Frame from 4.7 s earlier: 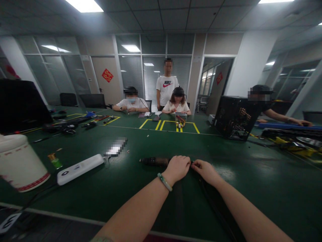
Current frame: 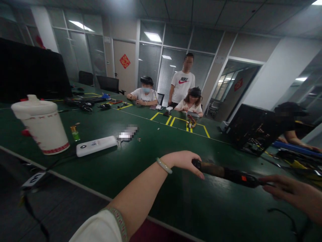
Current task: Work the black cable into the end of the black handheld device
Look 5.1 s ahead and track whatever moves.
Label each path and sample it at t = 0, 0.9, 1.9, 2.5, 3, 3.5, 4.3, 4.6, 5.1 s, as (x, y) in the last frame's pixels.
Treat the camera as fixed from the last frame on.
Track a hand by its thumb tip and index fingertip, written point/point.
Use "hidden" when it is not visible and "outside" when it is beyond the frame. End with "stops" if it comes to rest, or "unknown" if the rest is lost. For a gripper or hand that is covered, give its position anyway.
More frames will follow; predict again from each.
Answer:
black handheld electric screwdriver: (226, 173) (184, 156) (170, 158) stops
black cable: (284, 190) (222, 180) (233, 193) (242, 199) (242, 199) (235, 193) (228, 178) (225, 175) (221, 188)
left hand: (203, 179)/(201, 167) (182, 153)/(174, 150) (196, 182)/(196, 170) (195, 181)/(194, 169) (197, 180)/(194, 170) (196, 178)/(196, 169) (197, 173)/(196, 166) stops
right hand: (264, 186)/(261, 181) (212, 165)/(212, 161) (230, 206)/(231, 204) (229, 199)/(229, 211) (228, 175)/(225, 176) (228, 202)/(230, 208) (224, 187)/(219, 180) (219, 187)/(217, 184) (209, 169)/(207, 169)

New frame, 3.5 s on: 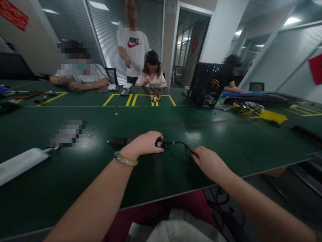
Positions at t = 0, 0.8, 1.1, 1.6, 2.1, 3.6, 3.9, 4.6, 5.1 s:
black handheld electric screwdriver: (133, 142) (133, 141) (133, 141) (134, 141) (137, 140) stops
black cable: (191, 151) (185, 139) (183, 138) (181, 151) (183, 158) (188, 159) (186, 157) stops
left hand: (163, 150)/(163, 141) (164, 144)/(163, 138) (164, 144)/(163, 138) (164, 142)/(164, 136) (164, 141)/(164, 138) (167, 142)/(167, 140) stops
right hand: (192, 155)/(194, 159) (189, 144)/(185, 140) (185, 146)/(184, 145) (176, 135)/(174, 136) (169, 138)/(169, 141) (173, 142)/(173, 143) stops

